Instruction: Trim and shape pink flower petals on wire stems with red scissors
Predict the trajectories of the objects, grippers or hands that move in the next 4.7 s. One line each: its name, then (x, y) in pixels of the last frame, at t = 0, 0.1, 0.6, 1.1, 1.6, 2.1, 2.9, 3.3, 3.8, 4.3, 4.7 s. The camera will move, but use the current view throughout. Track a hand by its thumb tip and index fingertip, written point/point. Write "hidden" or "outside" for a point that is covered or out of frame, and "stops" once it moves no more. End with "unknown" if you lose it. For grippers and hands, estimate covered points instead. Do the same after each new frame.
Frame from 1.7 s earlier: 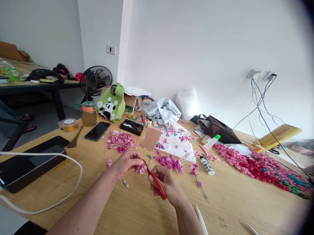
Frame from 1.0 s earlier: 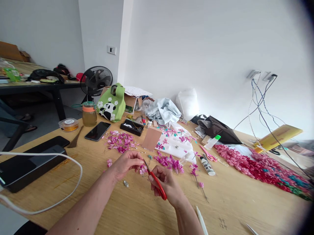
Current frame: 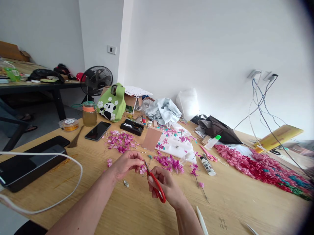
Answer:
red-handled scissors: (156, 183) (156, 183) (156, 183) (156, 182) (152, 183) (147, 201) (148, 206) stops
pink petal on wire stem: (144, 162) (144, 162) (144, 162) (144, 161) (136, 152) (141, 154) (145, 159) (145, 159) (145, 163) stops
left hand: (145, 163)/(141, 163) (145, 163)/(141, 163) (145, 163)/(142, 163) (144, 162)/(141, 163) (138, 152)/(135, 151) (142, 154)/(140, 156) (146, 159)/(144, 162) (146, 160)/(144, 162) (147, 161)/(145, 164) (146, 160)/(144, 163) (145, 161)/(143, 162)
right hand: (147, 177)/(151, 182) (147, 177)/(151, 182) (147, 177)/(152, 182) (147, 176)/(153, 182) (147, 178)/(152, 181) (151, 201)/(151, 200) (142, 201)/(150, 193) (157, 168)/(157, 166) (150, 168)/(145, 166) (152, 168)/(151, 171) (151, 168)/(147, 172)

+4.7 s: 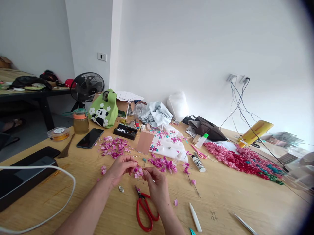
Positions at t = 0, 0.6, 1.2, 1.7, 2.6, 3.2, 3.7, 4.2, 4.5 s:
left hand: (139, 164)/(136, 166) (140, 166)/(138, 168) (141, 165)/(138, 169) (142, 167)/(139, 172) (142, 167)/(138, 171) stops
right hand: (144, 170)/(141, 175) (147, 169)/(146, 178) (145, 170)/(145, 178) (144, 170)/(144, 178) (144, 170)/(145, 178) (141, 171)/(143, 180) (144, 170)/(146, 179) (143, 172)/(142, 179) (142, 171)/(141, 181)

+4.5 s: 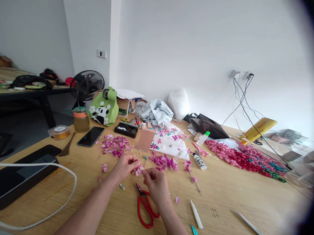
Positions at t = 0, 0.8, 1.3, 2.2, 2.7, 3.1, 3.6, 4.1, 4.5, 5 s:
pink petal on wire stem: (141, 166) (142, 166) (142, 166) (142, 166) (144, 163) (144, 165) (148, 170) (150, 168) (148, 165) (145, 169)
left hand: (143, 162)/(139, 167) (143, 164)/(139, 169) (144, 163)/(139, 168) (145, 164)/(141, 169) (145, 164)/(144, 168) (148, 165)/(143, 170) (152, 176)/(146, 179) (149, 171)/(145, 174) (149, 167)/(144, 172) (148, 167)/(144, 171)
right hand: (143, 169)/(142, 178) (145, 170)/(143, 176) (146, 169)/(144, 175) (147, 172)/(145, 177) (146, 168)/(146, 174) (146, 167)/(143, 174) (150, 165)/(149, 173) (151, 165)/(152, 173) (152, 166)/(149, 159) (150, 168)/(146, 171)

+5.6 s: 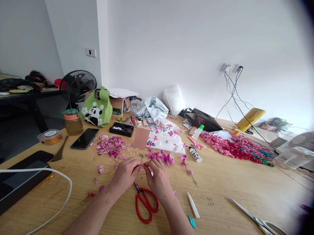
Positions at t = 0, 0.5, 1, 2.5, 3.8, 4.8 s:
left hand: (140, 165)/(143, 168) (141, 165)/(144, 168) (140, 166)/(142, 171) (147, 166)/(145, 169) (149, 173)/(148, 173) (147, 171)/(147, 173)
right hand: (147, 165)/(143, 169) (147, 166)/(143, 170) (146, 168)/(142, 171) (148, 164)/(144, 168) (149, 165)/(150, 170) (147, 165)/(150, 172)

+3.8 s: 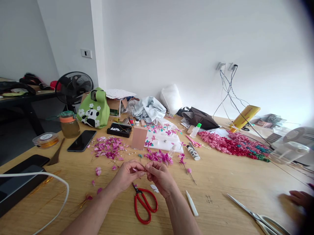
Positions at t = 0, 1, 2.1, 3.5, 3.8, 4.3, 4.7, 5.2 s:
pink petal on wire stem: (146, 169) (145, 169) (145, 170) (146, 169) (147, 168) (146, 170) (153, 162) (119, 195)
left hand: (147, 173)/(146, 173) (145, 171)/(145, 173) (145, 169)/(145, 176) (145, 170)/(144, 175) (146, 171)/(145, 174) (146, 172)/(144, 177) (146, 170)/(146, 157) (91, 191)/(94, 185)
right hand: (146, 165)/(148, 170) (145, 165)/(148, 172) (144, 165)/(148, 172) (148, 161)/(149, 171) (149, 160)/(150, 171) (145, 164)/(149, 174) (153, 157)/(155, 170) (120, 194)/(121, 198)

